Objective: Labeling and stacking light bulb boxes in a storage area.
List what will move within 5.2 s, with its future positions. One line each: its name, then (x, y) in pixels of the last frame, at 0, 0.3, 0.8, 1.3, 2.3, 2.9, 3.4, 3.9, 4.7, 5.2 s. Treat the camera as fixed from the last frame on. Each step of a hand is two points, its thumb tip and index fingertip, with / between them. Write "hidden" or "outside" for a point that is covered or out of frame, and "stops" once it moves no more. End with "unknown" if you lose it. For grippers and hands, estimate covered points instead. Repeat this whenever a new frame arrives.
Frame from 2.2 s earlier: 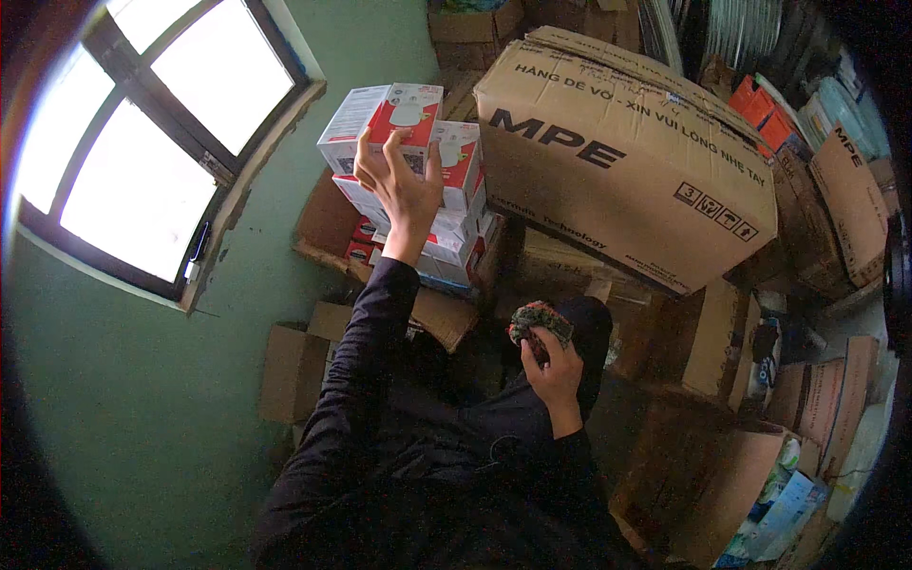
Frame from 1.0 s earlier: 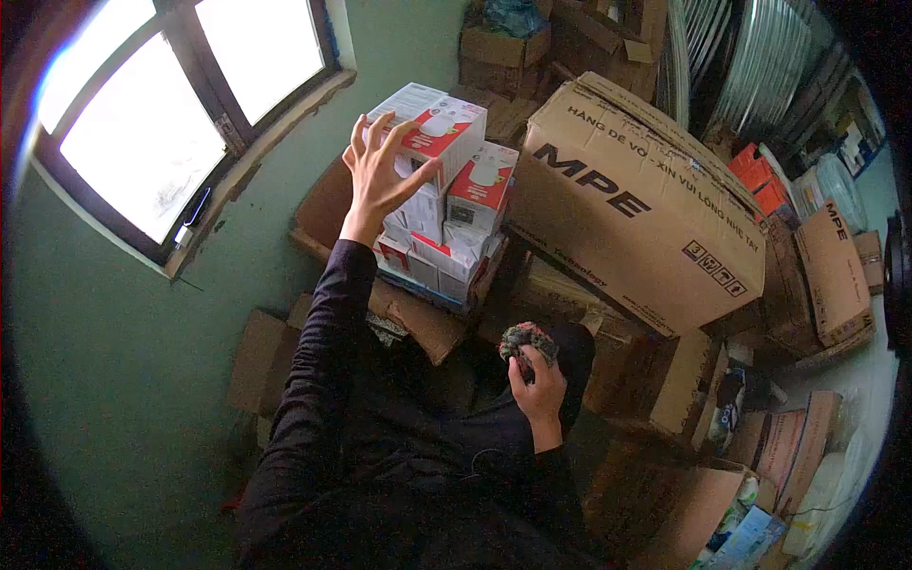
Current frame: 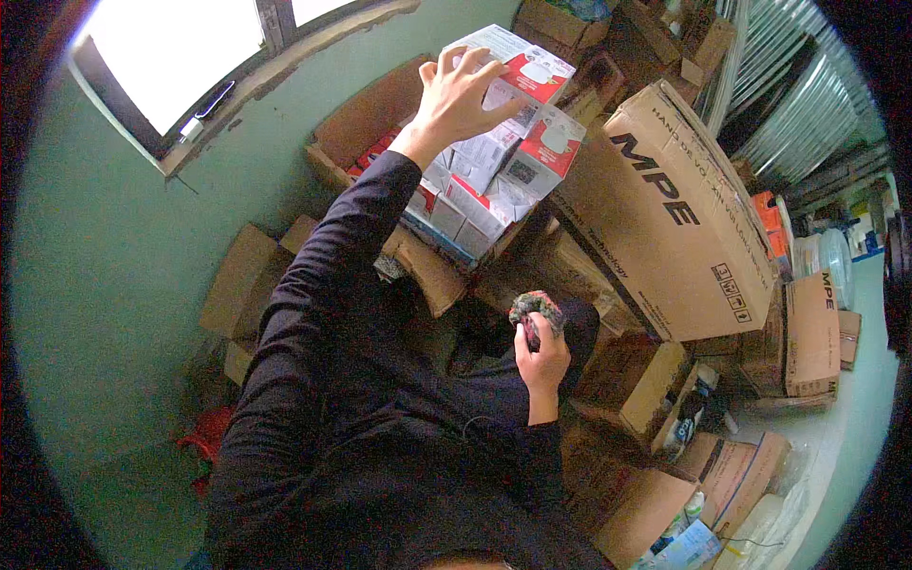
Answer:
multicolored knitted cloth: (536, 311) (533, 311) (532, 312) (535, 313) (605, 352) (590, 345) (572, 343) (554, 327) (426, 310) (392, 347)
red and white light bulb box: hidden hidden hidden hidden (307, 341) (310, 341) (312, 345) (275, 281) (390, 335) (393, 314)
left hand: (518, 107)/(506, 69) (527, 116)/(504, 70) (528, 127)/(513, 68) (510, 127)/(507, 68) (314, 351)/(299, 345) (314, 339)/(296, 335) (315, 326)/(294, 322) (253, 305)/(244, 294) (363, 288)/(393, 289) (363, 279)/(385, 281)
right hand: (522, 328)/(534, 314) (517, 327)/(530, 314) (517, 328)/(529, 315) (520, 330)/(533, 316) (588, 367)/(606, 351) (575, 361)/(590, 344) (555, 364)/(567, 348) (539, 343)/(555, 334) (415, 339)/(424, 305) (391, 359)/(397, 325)

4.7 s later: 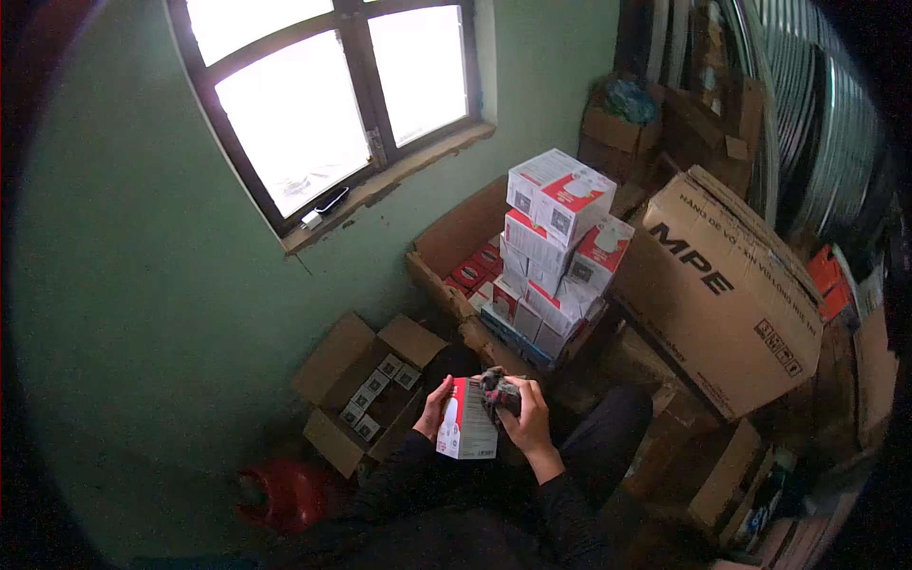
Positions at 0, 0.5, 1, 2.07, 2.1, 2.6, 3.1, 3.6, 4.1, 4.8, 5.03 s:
multicolored knitted cloth: (500, 390) (467, 421) (489, 424) (478, 365) (476, 362) (453, 322) (527, 373) (546, 380) (515, 365) (500, 348) (472, 355)
red and white light bulb box: (467, 418) (473, 401) (481, 412) (474, 418) (475, 414) (507, 378) (529, 384) (512, 390) (509, 406) (519, 398) (512, 406)
left hand: (449, 374)/(475, 379) (450, 367)/(469, 372) (465, 370)/(485, 375) (464, 373)/(473, 373) (463, 370)/(471, 368) (471, 334)/(468, 319) (532, 383)/(541, 352) (542, 393)/(561, 356) (522, 375)/(526, 341) (505, 338)/(507, 329) (479, 343)/(477, 341)
right hand: (488, 415)/(499, 386) (464, 431)/(474, 403) (480, 428)/(487, 409) (498, 378)/(506, 365) (499, 379)/(502, 368) (538, 367)/(512, 361) (547, 370)/(524, 361) (547, 375)/(533, 361) (529, 380)/(516, 370) (541, 383)/(535, 363) (538, 385)/(520, 371)

